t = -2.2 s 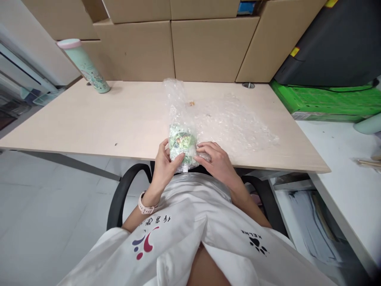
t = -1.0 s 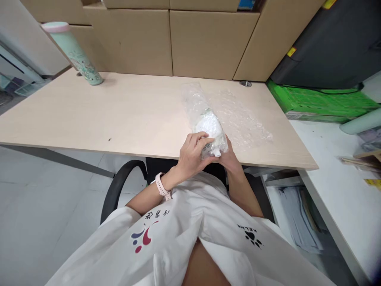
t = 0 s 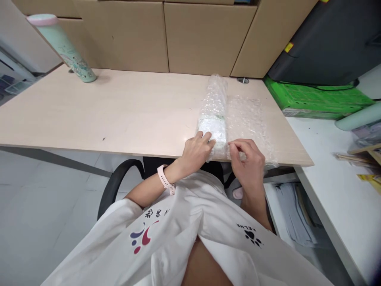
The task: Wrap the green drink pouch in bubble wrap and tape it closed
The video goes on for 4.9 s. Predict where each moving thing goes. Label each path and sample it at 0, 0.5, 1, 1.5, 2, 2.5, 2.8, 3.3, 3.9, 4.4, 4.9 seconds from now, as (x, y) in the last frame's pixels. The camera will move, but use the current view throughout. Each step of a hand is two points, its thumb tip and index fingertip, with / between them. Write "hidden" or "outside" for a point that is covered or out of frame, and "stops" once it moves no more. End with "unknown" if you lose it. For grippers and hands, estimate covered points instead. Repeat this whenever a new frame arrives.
green drink pouch: (213, 132) (212, 129) (204, 131) (224, 132) (225, 133) (224, 131) (224, 130) (222, 136) (222, 135) (216, 145) (217, 157)
clear bubble wrap sheet: (231, 122) (231, 122) (224, 121) (229, 120) (229, 120) (229, 116) (228, 115) (225, 121) (224, 119) (211, 116) (216, 153)
left hand: (208, 146)/(212, 146) (199, 141)/(195, 122) (206, 150)/(205, 125) (218, 146)/(231, 129) (222, 148)/(234, 136) (220, 149)/(229, 139) (213, 153)/(236, 140) (208, 155)/(226, 148) (204, 154)/(227, 149) (184, 138)/(223, 133) (208, 155)/(222, 119)
right hand: (233, 145)/(226, 147) (212, 150)/(213, 144) (205, 159)/(201, 137) (222, 165)/(217, 163) (248, 150)/(252, 152) (235, 145)/(234, 150) (237, 150)/(229, 151) (236, 141)/(240, 133) (229, 130)/(227, 121) (227, 141)/(223, 124) (228, 154)/(222, 140)

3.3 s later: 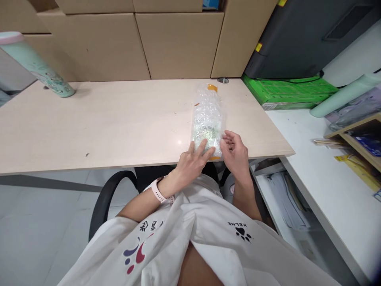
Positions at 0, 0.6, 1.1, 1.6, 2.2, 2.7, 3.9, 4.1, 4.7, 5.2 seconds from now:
green drink pouch: (208, 137) (206, 136) (201, 147) (202, 159) (192, 129) (190, 128) (184, 130) (183, 129) (169, 131) (173, 129)
clear bubble wrap sheet: (208, 122) (207, 120) (192, 119) (201, 155) (193, 132) (190, 133) (186, 134) (186, 132) (188, 117) (194, 111)
left hand: (196, 157)/(214, 148) (193, 156)/(214, 150) (169, 144)/(204, 136) (192, 159)/(202, 122) (191, 128)/(191, 125) (187, 136)/(185, 116) (192, 152)/(190, 125) (192, 150)/(195, 126) (163, 142)/(130, 124) (189, 145)/(191, 136)
right hand: (221, 141)/(224, 132) (212, 131)/(210, 122) (210, 142)/(206, 126) (213, 155)/(207, 142) (202, 131)/(206, 112) (192, 129)/(199, 109) (196, 137)/(198, 127) (201, 130)/(201, 133) (208, 110)/(206, 114) (228, 110)/(226, 111)

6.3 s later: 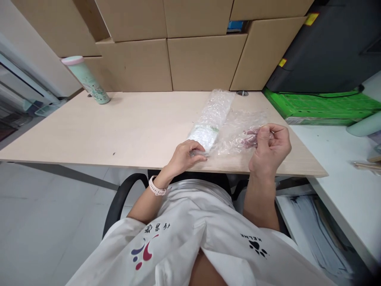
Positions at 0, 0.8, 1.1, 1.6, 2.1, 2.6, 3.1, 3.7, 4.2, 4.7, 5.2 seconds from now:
green drink pouch: (204, 137) (197, 139) (197, 139) (197, 131) (172, 148) (169, 147) (170, 147) (170, 150) (170, 150) (177, 143) (194, 142)
clear bubble wrap sheet: (227, 130) (240, 136) (229, 139) (226, 140) (226, 140) (227, 141) (230, 143) (225, 138) (221, 136) (224, 135) (228, 132)
left hand: (208, 158)/(203, 153) (181, 150)/(178, 148) (182, 163)/(182, 156) (181, 165)/(181, 156) (152, 158)/(150, 152) (153, 161)/(155, 153) (156, 155)/(146, 147) (157, 143)/(151, 136) (163, 154)/(162, 150) (167, 156)/(165, 141) (205, 167)/(207, 149)
right hand: (265, 124)/(262, 129) (336, 135)/(328, 138) (223, 146)/(222, 136) (205, 138)/(198, 132) (178, 161)/(166, 156) (176, 161)/(165, 156) (173, 167)/(166, 158) (173, 168)/(169, 160) (170, 168)/(171, 159) (177, 163)/(181, 151) (202, 164)/(201, 159)

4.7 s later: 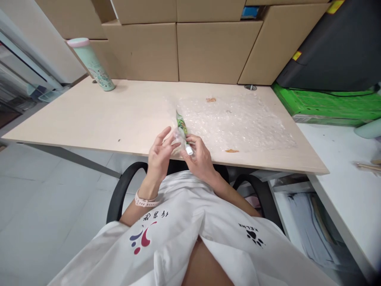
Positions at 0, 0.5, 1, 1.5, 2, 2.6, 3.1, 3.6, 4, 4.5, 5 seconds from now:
green drink pouch: (182, 131) (199, 132) (199, 132) (199, 132) (214, 137) (214, 135) (213, 129) (212, 129) (209, 124) (225, 124) (225, 125)
clear bubble wrap sheet: (229, 126) (233, 124) (235, 125) (237, 124) (235, 127) (233, 125) (230, 121) (231, 121) (222, 121) stops
left hand: (172, 143)/(170, 129) (207, 157)/(211, 140) (205, 153)/(213, 146) (192, 138)/(183, 125) (217, 157)/(224, 144) (222, 155)/(217, 145) (223, 150)/(220, 143) (210, 139)/(200, 123) (212, 147)/(204, 126) (232, 143)/(228, 139) (227, 145)/(231, 140)
right hand: (181, 151)/(185, 140) (205, 154)/(204, 150) (213, 145)/(208, 140) (206, 151)/(205, 142) (209, 155)/(207, 162) (219, 157)/(216, 161) (231, 152)/(228, 154) (217, 145)/(215, 138) (210, 151)/(206, 139) (229, 150)/(225, 153) (235, 145)/(230, 145)

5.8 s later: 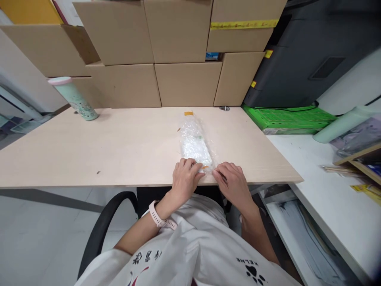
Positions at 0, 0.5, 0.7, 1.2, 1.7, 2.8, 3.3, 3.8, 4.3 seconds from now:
green drink pouch: (196, 153) (196, 155) (196, 156) (197, 152) (200, 160) (185, 155) (185, 157) (185, 154) (172, 151)
clear bubble wrap sheet: (196, 146) (197, 148) (196, 147) (198, 136) (199, 137) (186, 158) (185, 159) (186, 157) (188, 127)
left hand: (201, 171)/(201, 167) (188, 161)/(184, 150) (186, 146)/(184, 145) (201, 141)/(200, 133) unknown
right hand: (214, 172)/(217, 179) (203, 165)/(200, 171) (205, 165)/(203, 172) (220, 152)/(221, 144) (203, 169)/(197, 159) (192, 156)/(188, 145) (194, 155)/(187, 146) (195, 146)/(189, 140) unknown

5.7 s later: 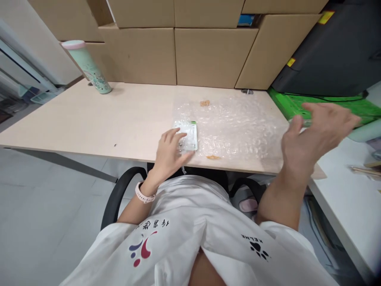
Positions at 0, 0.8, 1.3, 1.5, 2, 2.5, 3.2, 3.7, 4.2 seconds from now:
green drink pouch: (187, 137) (200, 142) (200, 142) (200, 142) (198, 140) (191, 138) (170, 145) stops
left hand: (188, 148)/(184, 134) (146, 146)/(141, 137) (209, 172)/(209, 150) (188, 173)/(193, 150) (171, 164)/(179, 151) (172, 164)/(179, 151) (157, 157)/(155, 146) (169, 164)/(164, 142) (152, 150)/(144, 139)
right hand: (287, 119)/(293, 106) (207, 146)/(205, 151) (222, 148)/(223, 152) (218, 150)/(219, 149) (195, 161)/(194, 147) (196, 150)/(194, 133) (177, 151)/(170, 145) (177, 160)/(171, 156) (176, 160)/(171, 153)

